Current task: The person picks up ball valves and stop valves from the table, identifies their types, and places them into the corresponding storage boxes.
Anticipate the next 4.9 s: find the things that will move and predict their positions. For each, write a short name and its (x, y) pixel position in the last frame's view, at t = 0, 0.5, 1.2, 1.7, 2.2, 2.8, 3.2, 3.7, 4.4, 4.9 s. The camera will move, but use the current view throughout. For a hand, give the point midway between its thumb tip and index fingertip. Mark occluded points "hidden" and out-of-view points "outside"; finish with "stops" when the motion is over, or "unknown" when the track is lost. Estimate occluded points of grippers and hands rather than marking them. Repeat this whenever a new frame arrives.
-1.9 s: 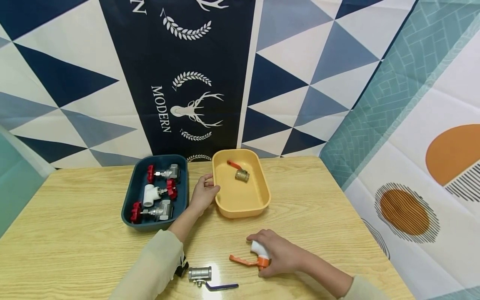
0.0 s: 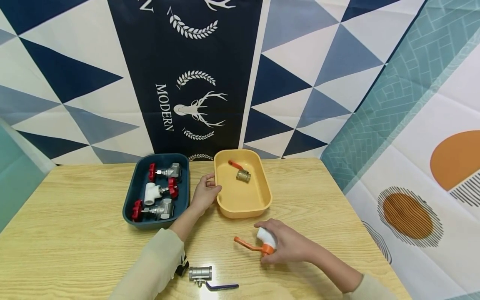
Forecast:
white plastic ball valve with orange handle: (265, 242) (265, 232) (267, 226) (268, 220) (268, 214) (266, 208) (264, 204) (264, 200) (262, 194) (258, 191)
right hand: (266, 243) (266, 233) (268, 227) (269, 221) (267, 214) (266, 208) (265, 203) (265, 199) (264, 193) (261, 191)

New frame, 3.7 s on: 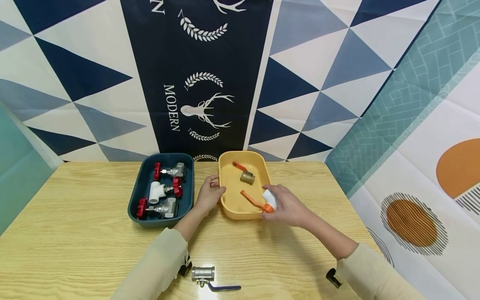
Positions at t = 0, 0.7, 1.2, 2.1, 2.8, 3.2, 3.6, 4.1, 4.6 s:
white plastic ball valve with orange handle: (268, 202) (266, 196) (263, 193) (258, 188) (255, 185) (253, 182) (249, 180) (246, 177) (244, 175)
right hand: (269, 201) (268, 196) (265, 193) (260, 188) (258, 185) (255, 182) (251, 181) (248, 177) (247, 175)

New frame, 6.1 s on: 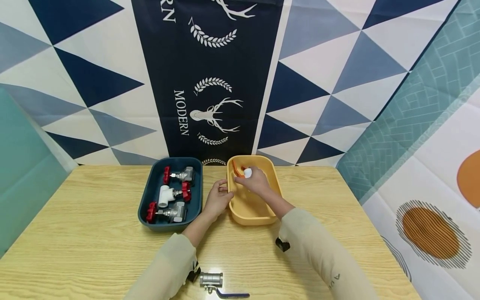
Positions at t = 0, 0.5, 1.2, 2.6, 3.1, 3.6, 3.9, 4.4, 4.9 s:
white plastic ball valve with orange handle: (246, 173) (246, 173) (244, 174) (242, 177) (242, 179) (245, 181) (244, 185) stops
right hand: (249, 175) (248, 174) (247, 174) (248, 179) (248, 179) (250, 175) (255, 176) (260, 178) (261, 181)

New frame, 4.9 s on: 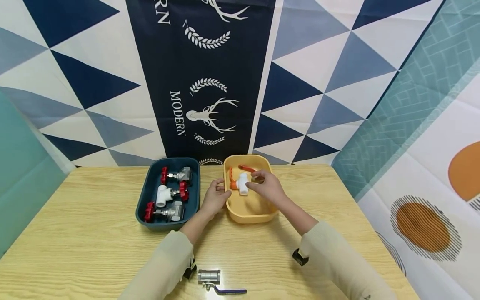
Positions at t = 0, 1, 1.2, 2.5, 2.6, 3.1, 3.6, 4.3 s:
right hand: (257, 180) (248, 192) (244, 196) (223, 236) (222, 238) (218, 251) (216, 259) (211, 271)

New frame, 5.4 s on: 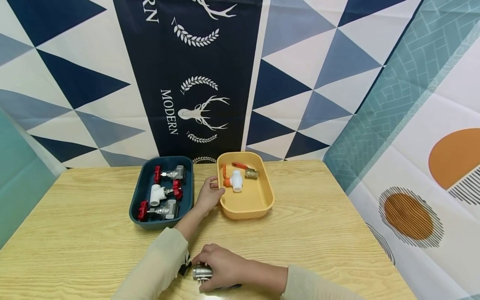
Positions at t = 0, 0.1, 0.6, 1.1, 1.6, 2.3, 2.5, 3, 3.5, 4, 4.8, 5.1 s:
steel ball valve with blue handle: (204, 274) (204, 274) (203, 274) (209, 261) (217, 248) (224, 232) (226, 230) (229, 224) (236, 210) (241, 198) (245, 191) (247, 188)
right hand: (203, 278) (203, 278) (204, 276) (210, 263) (217, 250) (222, 233) (224, 230) (227, 224) (234, 208) (241, 197) (247, 189) (248, 186)

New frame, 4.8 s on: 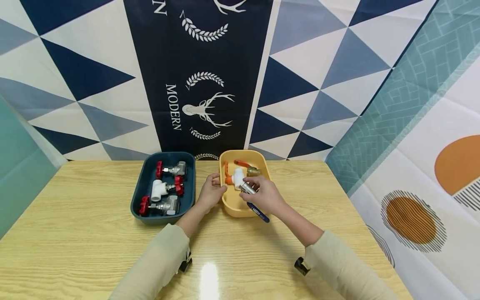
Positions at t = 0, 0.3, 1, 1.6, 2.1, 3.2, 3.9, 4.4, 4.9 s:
steel ball valve with blue handle: (248, 190) (251, 187) (253, 178) (253, 176) (253, 175) (251, 179) stops
right hand: (250, 188) (252, 185) (255, 177) (256, 175) (256, 174) (255, 178) stops

